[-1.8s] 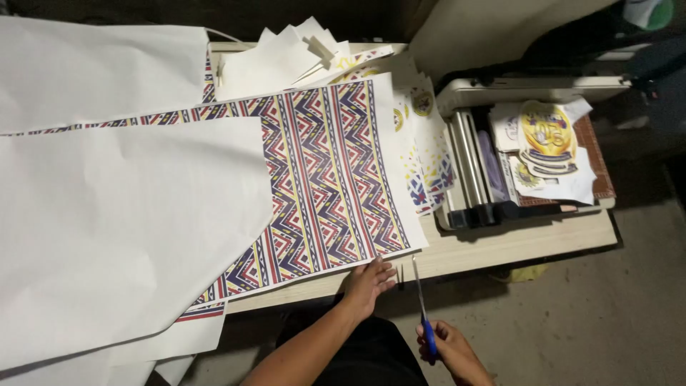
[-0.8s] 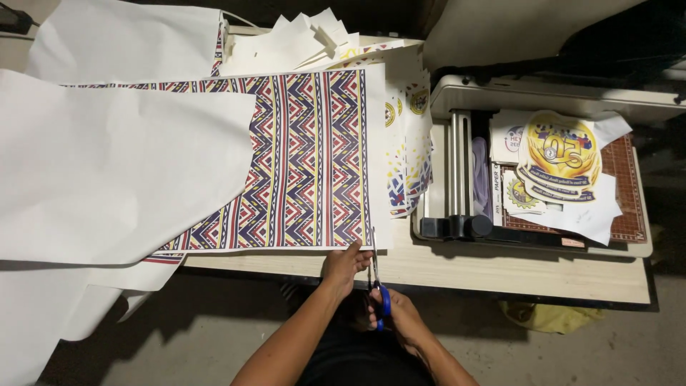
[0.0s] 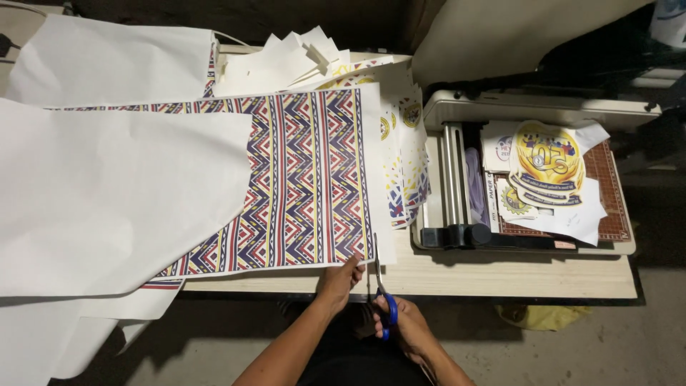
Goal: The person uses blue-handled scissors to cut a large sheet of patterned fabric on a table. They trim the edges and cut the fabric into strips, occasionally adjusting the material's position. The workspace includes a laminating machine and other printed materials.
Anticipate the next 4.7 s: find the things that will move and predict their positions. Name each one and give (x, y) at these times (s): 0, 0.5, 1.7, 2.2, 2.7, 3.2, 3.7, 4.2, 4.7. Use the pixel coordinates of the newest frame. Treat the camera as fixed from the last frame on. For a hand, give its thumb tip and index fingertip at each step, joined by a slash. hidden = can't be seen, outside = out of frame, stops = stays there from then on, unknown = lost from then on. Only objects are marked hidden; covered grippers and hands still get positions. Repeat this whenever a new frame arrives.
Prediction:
blue-handled scissors: (382, 289) (378, 281) (377, 245) (378, 233) (376, 220) (375, 209) (376, 193) (374, 176) (372, 159)
left hand: (359, 255)/(358, 260) (357, 264)/(358, 269) (359, 271)/(360, 271) (359, 271)/(360, 274) (357, 271)/(355, 271) (356, 274)/(355, 273) (357, 277)/(356, 276) (355, 276)/(351, 273) (354, 280)/(354, 283)
right hand: (381, 298)/(375, 305) (372, 288)/(374, 299) (371, 248)/(368, 257) (371, 238)/(369, 246) (368, 227)/(367, 234) (366, 214)/(365, 222) (367, 198)/(367, 206) (364, 181)/(365, 189) (362, 164)/(366, 173)

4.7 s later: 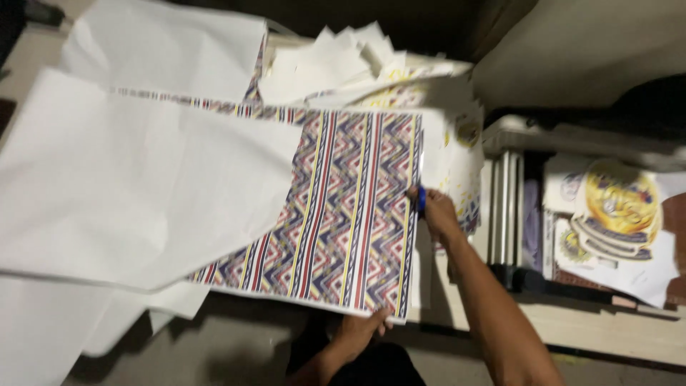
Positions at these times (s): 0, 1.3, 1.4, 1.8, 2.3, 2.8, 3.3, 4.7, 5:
blue-handled scissors: (421, 184) (428, 177) (437, 197) (439, 255) (441, 251) (384, 212) (396, 164) (446, 158) (440, 213)
large zigzag-patterned sheet with white back: (214, 196) (215, 201) (214, 205) (214, 206) (214, 206) (214, 206) (214, 206) (236, 170) (229, 171)
curled white paper strip: hidden (439, 240) (439, 240) (439, 240) (432, 238) (349, 106) (258, 14) (272, 37) (272, 37)
left hand: (388, 311)/(387, 313) (387, 314)/(386, 315) (385, 314)/(385, 312) (384, 339)/(385, 340) (366, 290)/(372, 292) (351, 140)/(356, 127) (272, 52)/(274, 48) (278, 240)/(283, 213) (307, 242)/(305, 226)
right hand: (410, 189)/(411, 197) (418, 182)/(419, 189) (426, 205)/(432, 210) (423, 275)/(447, 265) (431, 274)/(446, 262) (379, 225)/(391, 208) (388, 178)/(395, 170) (443, 184)/(458, 170) (428, 224)/(434, 224)

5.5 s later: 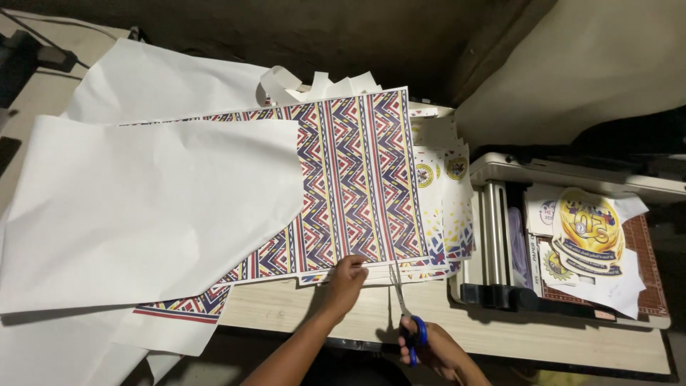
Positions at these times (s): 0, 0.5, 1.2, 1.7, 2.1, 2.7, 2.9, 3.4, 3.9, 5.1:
blue-handled scissors: (406, 315) (398, 301) (394, 299) (394, 297) (391, 288) (389, 271) (388, 273) (386, 255) (386, 237) (381, 204)
left hand: (367, 271)/(363, 259) (374, 266)/(376, 255) (368, 267)/(373, 258) (367, 266)/(373, 258) (366, 269)/(373, 260) (365, 277)/(373, 265) (360, 274)/(369, 261) (359, 281)/(369, 269) stops
right hand: (405, 317)/(403, 332) (391, 303)/(393, 314) (386, 301)/(391, 314) (386, 301)/(390, 310) (383, 292)/(387, 301) (381, 273)/(382, 282) (379, 279)/(381, 284) (376, 259)/(378, 268) (376, 242)/(374, 251) (372, 211)/(372, 222)

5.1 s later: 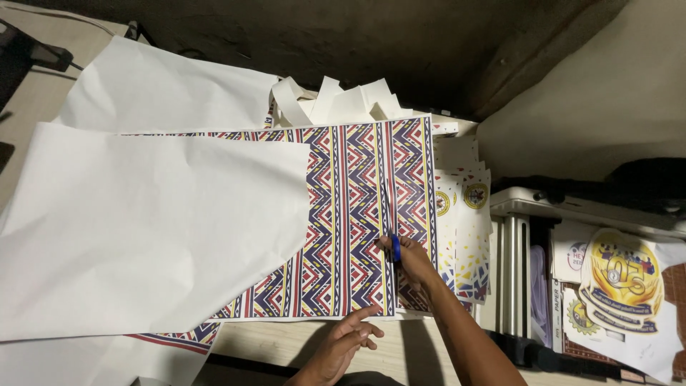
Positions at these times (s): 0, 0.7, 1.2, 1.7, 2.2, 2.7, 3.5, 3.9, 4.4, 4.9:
blue-handled scissors: (392, 232) (390, 214) (390, 223) (391, 218) (393, 211) (393, 196) (394, 184) (406, 181) (449, 165) (418, 362)
left hand: (367, 331)/(379, 311) (368, 331)/(380, 311) (386, 283)/(394, 281) (392, 283)/(381, 283) (392, 294)/(384, 295) (391, 301)/(387, 303) (392, 305)/(389, 302) (386, 317)/(406, 294) (346, 307)/(363, 297) (359, 308)/(372, 299)
right hand: (382, 240)/(382, 249) (378, 224)/(383, 233) (377, 231)/(385, 235) (376, 226)/(380, 231) (378, 219)/(382, 225) (380, 202)/(384, 211) (382, 191)/(386, 197) (395, 196)/(402, 196) (435, 178)/(451, 175) (414, 380)/outside

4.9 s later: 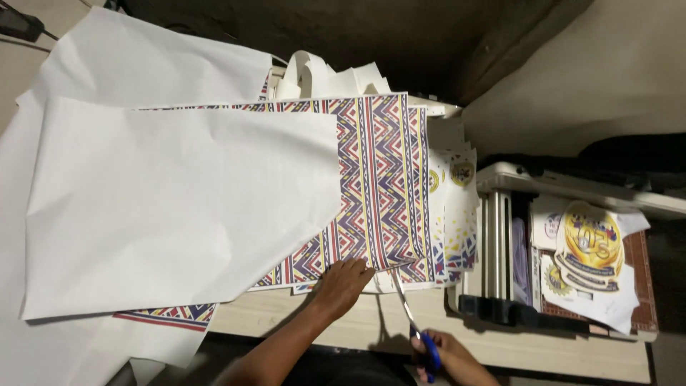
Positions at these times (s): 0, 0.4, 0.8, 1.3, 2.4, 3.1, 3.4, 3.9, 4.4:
blue-handled scissors: (415, 327) (392, 326) (389, 315) (390, 318) (386, 279) (383, 264) (382, 262) (382, 251) (381, 236)
left hand: (359, 280)/(371, 271) (359, 280)/(372, 274) (356, 283)/(374, 275) (356, 283)/(373, 276) (360, 283)/(374, 272) (358, 285)/(369, 279) (358, 287)/(370, 277) (358, 289)/(372, 280) (360, 294)/(373, 283)
right hand: (413, 342)/(416, 349) (385, 328)/(385, 338) (382, 317)/(385, 330) (382, 325)/(385, 332) (379, 283)/(380, 293) (374, 267)/(377, 277) (375, 265)/(374, 273) (372, 257)/(371, 263) (370, 244)/(375, 252)

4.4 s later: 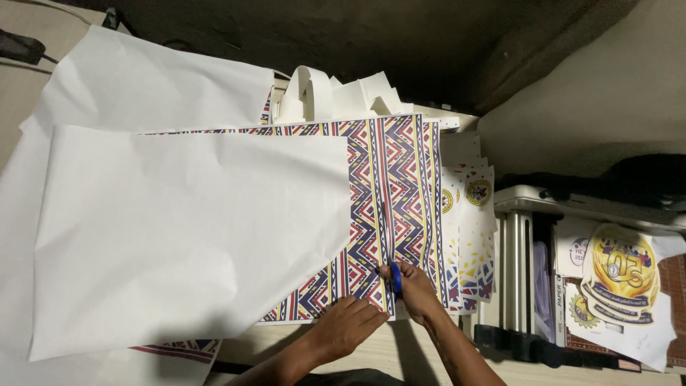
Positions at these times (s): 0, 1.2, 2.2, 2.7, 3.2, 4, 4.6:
blue-handled scissors: (393, 261) (392, 231) (393, 201) (393, 196) (390, 199) (393, 193) (396, 185)
large zigzag-patterned sheet with white back: (233, 232) (233, 233) (237, 239) (240, 247) (233, 246) stops
left hand: (371, 327)/(385, 315) (371, 337)/(388, 321) (380, 357)/(391, 333) (381, 352)/(397, 338) (392, 323)/(416, 308) (396, 306)/(395, 307) (393, 311)/(392, 312)
right hand: (381, 270)/(386, 276) (378, 241)/(382, 249) (382, 207)/(388, 222) (383, 204)/(386, 213) (380, 208)/(383, 214) (383, 202)/(385, 208) (385, 192)/(386, 196)

